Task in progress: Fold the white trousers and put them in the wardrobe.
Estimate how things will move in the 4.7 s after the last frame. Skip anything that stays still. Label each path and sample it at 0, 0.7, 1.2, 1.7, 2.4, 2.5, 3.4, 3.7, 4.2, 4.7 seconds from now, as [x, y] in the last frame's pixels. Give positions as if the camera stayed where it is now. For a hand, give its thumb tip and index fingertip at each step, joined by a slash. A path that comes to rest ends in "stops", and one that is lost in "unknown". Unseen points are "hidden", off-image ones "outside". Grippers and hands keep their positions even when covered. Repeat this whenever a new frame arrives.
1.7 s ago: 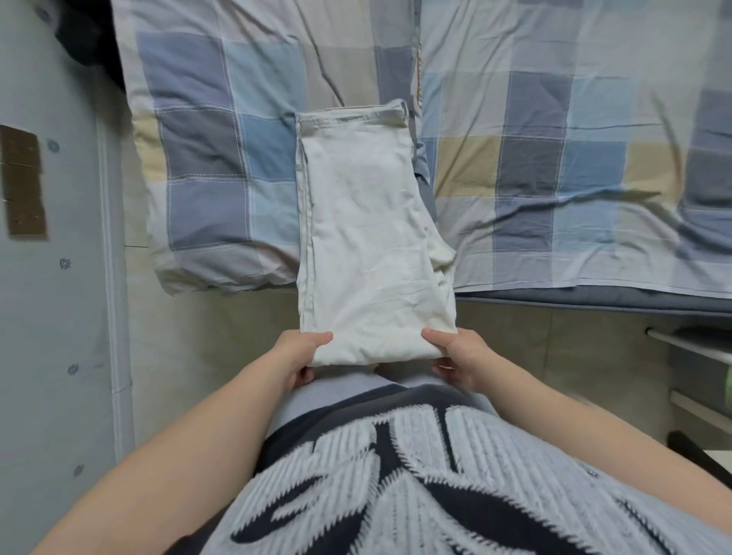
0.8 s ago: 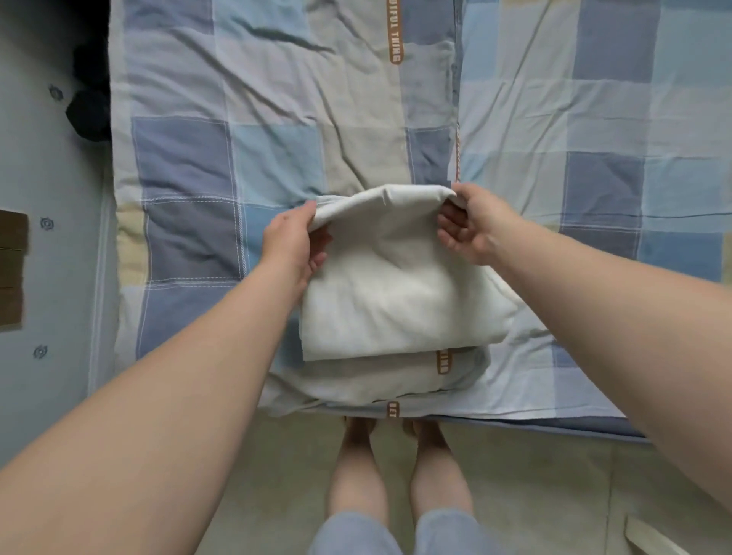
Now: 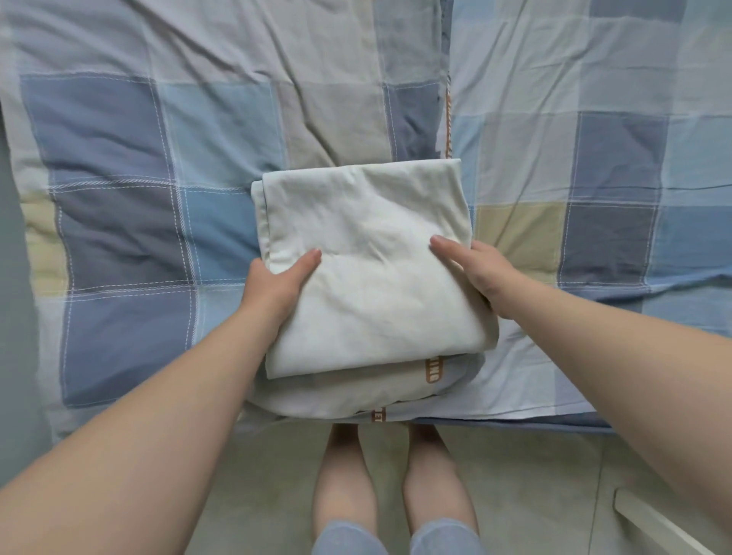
white trousers: [375, 269] [405, 314] outside hidden hidden hidden hidden hidden outside outside
left hand: [319, 252]/[286, 258] [343, 305]/[365, 336] [358, 494]/[370, 506] unknown
right hand: [427, 242]/[434, 252] [455, 298]/[448, 305] [642, 539]/[539, 499] unknown

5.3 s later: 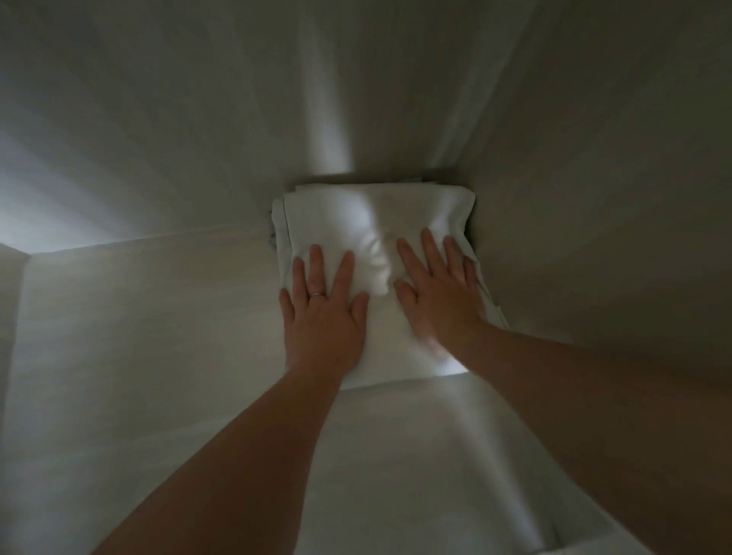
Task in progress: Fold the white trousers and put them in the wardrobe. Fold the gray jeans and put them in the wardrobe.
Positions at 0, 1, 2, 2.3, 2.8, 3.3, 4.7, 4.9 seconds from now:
white trousers: [377, 280] [382, 322] [382, 322] [382, 322] [382, 322] [382, 322] hidden hidden
left hand: [359, 294]/[342, 254] outside unknown
right hand: [399, 281]/[404, 240] outside unknown

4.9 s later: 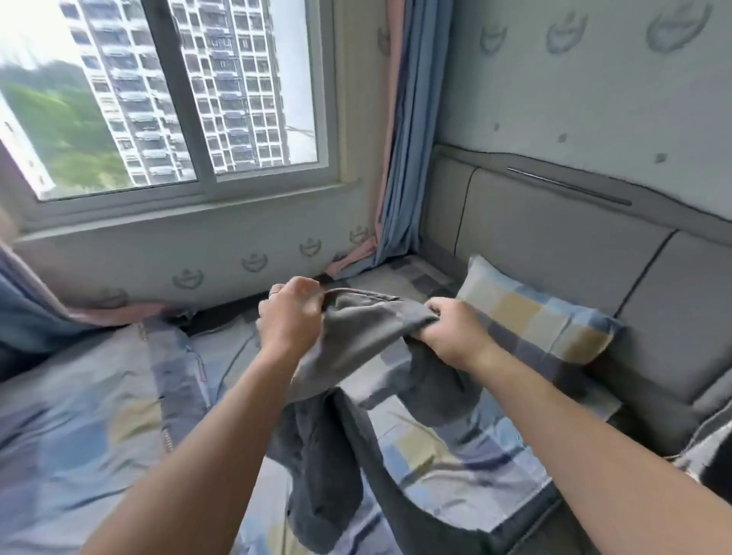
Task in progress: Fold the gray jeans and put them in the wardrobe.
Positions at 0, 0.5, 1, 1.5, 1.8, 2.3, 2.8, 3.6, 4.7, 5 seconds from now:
gray jeans: [349, 400] [340, 457] [367, 452] [314, 450] [302, 473] [308, 471] [308, 462] [314, 473] [328, 457] [324, 435]
left hand: [320, 291]/[321, 286] [335, 445]/[312, 424] [345, 423]/[329, 393] [262, 413]/[286, 406] [191, 451]/[215, 441] [227, 459]/[200, 462] [289, 443]/[285, 436] [289, 427]/[272, 423] [314, 413]/[267, 397] [278, 428]/[282, 427]
right hand: [410, 332]/[424, 333] [309, 370]/[302, 372] [340, 411]/[331, 413] [337, 466]/[311, 444] [326, 448]/[320, 457] [297, 421]/[304, 431] [281, 366]/[277, 376] [296, 403]/[297, 420] [312, 366]/[305, 367] [316, 344]/[303, 340]

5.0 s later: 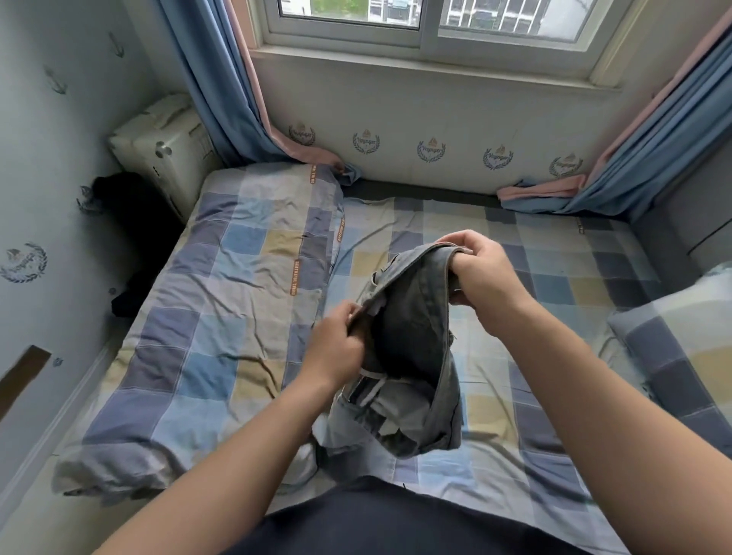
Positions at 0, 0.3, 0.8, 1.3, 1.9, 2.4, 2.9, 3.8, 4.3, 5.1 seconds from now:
gray jeans: [400, 360] [394, 369] [390, 372] [401, 390] [405, 367] [382, 370] [373, 370] outside outside outside
left hand: [363, 323]/[367, 324] [404, 314]/[413, 292] [383, 276]/[384, 278] [347, 355]/[322, 310] [333, 272]/[353, 262] [258, 309]/[262, 299] [244, 313]/[259, 314] outside outside outside
right hand: [444, 265]/[432, 253] [451, 284]/[429, 280] [413, 346]/[418, 313] [440, 296]/[425, 299] [473, 296]/[461, 296] [533, 315]/[522, 310] [520, 303]/[505, 299] outside unknown

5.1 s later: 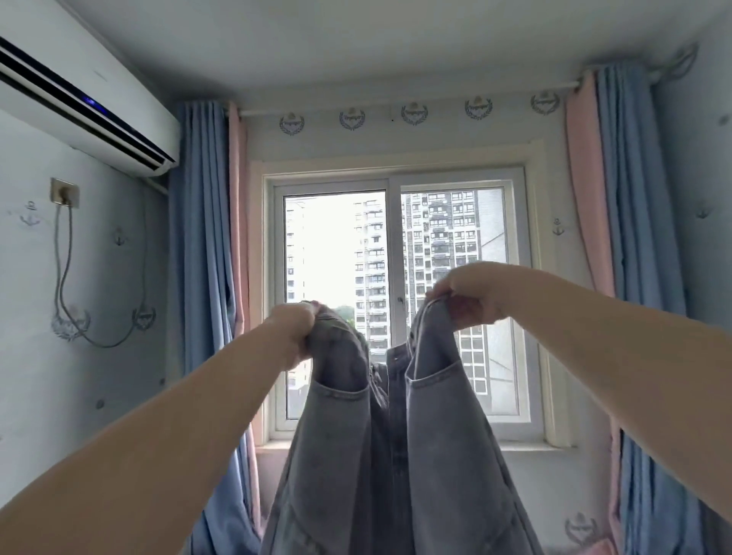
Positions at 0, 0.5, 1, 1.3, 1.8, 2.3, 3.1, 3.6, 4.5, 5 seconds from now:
gray jeans: [395, 446] [386, 430] [376, 435] [356, 439] [327, 447] outside outside outside outside outside
left hand: [320, 310]/[329, 317] [399, 319]/[378, 294] [325, 322]/[322, 310] [288, 318]/[295, 309] [208, 262]/[206, 255] outside outside outside outside outside
right hand: [432, 305]/[433, 308] [372, 271]/[380, 283] [430, 304]/[452, 319] [357, 357]/[353, 369] [342, 261]/[349, 266] [272, 191]/[312, 230] [159, 538]/[194, 530] outside outside outside

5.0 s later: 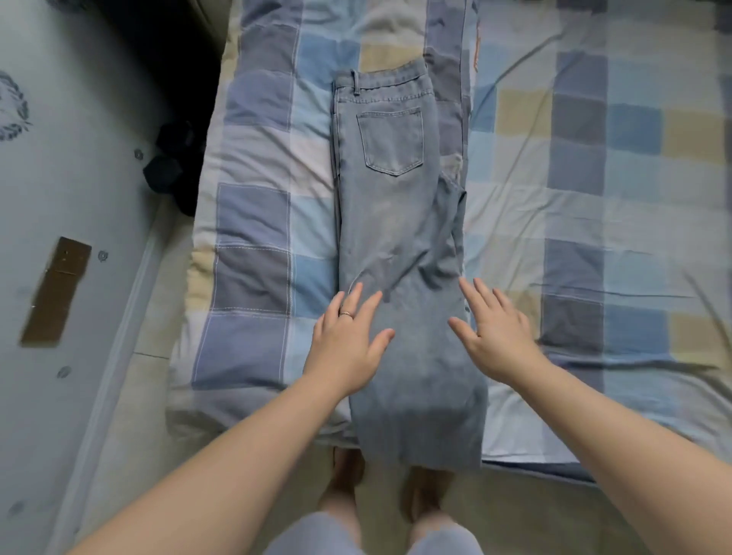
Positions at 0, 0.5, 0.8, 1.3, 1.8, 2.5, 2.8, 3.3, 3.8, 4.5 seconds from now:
gray jeans: [406, 269] [406, 269] [406, 269] [387, 304] [397, 338] [411, 332] [403, 328] [414, 401] [414, 363] [413, 320]
left hand: [388, 328]/[376, 290] [381, 486]/[358, 452] [395, 494]/[365, 474] [392, 439]/[376, 430] [405, 511]/[394, 494] outside outside outside outside [349, 284]/[344, 291]
right hand: [452, 315]/[463, 276] [497, 459]/[505, 428] [490, 458]/[497, 429] [461, 421]/[468, 408] [463, 518]/[463, 507] outside outside outside outside [562, 278]/[561, 285]

